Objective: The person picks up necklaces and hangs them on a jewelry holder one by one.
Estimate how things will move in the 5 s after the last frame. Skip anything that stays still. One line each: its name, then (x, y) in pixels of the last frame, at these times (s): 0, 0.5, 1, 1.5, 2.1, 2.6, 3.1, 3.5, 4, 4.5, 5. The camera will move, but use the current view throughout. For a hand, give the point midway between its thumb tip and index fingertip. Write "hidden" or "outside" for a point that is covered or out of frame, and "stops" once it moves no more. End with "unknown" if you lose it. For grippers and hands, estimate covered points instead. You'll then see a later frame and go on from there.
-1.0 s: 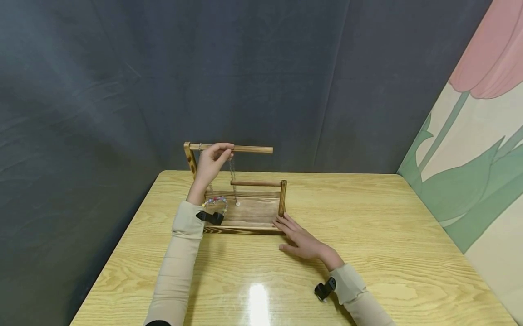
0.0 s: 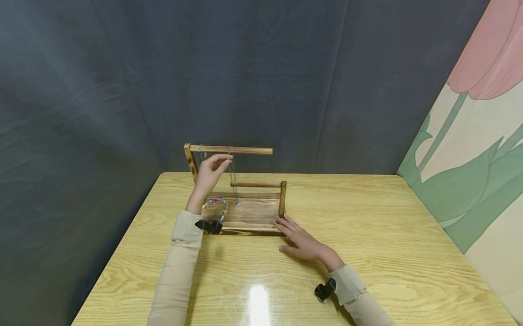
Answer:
left hand: (236, 159) (235, 164) (234, 169) (232, 174) (230, 181) (229, 186) (229, 190) (228, 195) (229, 197) (229, 201) (229, 204)

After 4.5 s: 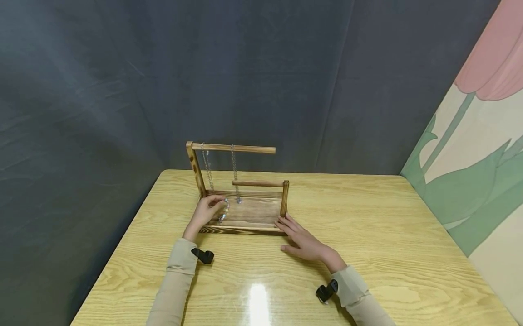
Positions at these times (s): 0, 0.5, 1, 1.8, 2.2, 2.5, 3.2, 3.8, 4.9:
left hand: (230, 200) (231, 203) (232, 205) (234, 211) (235, 212) (232, 212) (230, 211) (234, 206) (232, 200)

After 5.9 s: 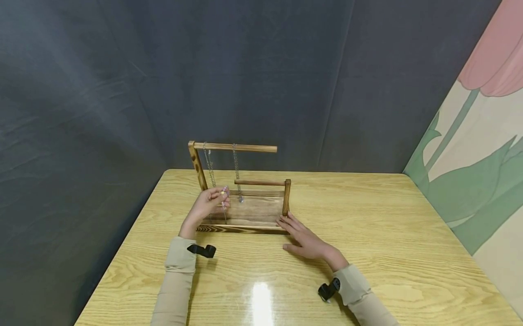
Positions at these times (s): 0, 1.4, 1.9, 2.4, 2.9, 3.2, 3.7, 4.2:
colorful beaded necklace: (226, 204) (226, 198) (226, 197) (227, 193) (230, 189) (231, 187) (237, 181) (240, 180)
left hand: (233, 192) (233, 182) (233, 178) (234, 173) (236, 170) (237, 168) (242, 163) (245, 162)

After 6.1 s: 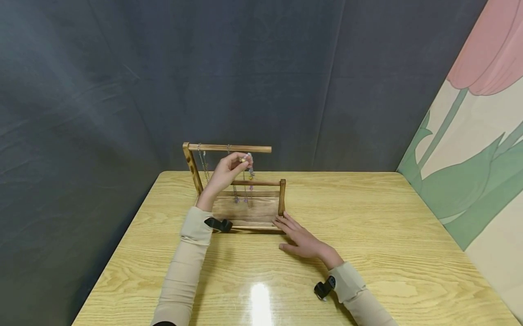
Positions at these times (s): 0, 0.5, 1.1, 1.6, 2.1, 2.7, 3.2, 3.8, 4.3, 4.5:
colorful beaded necklace: (248, 178) (252, 178) (257, 176) (259, 176) (264, 175) (270, 171) (272, 168) (269, 163) (262, 160) (260, 161)
left hand: (255, 161) (260, 161) (265, 159) (267, 158) (273, 156) (277, 153) (279, 149) (276, 142) (271, 141) (269, 141)

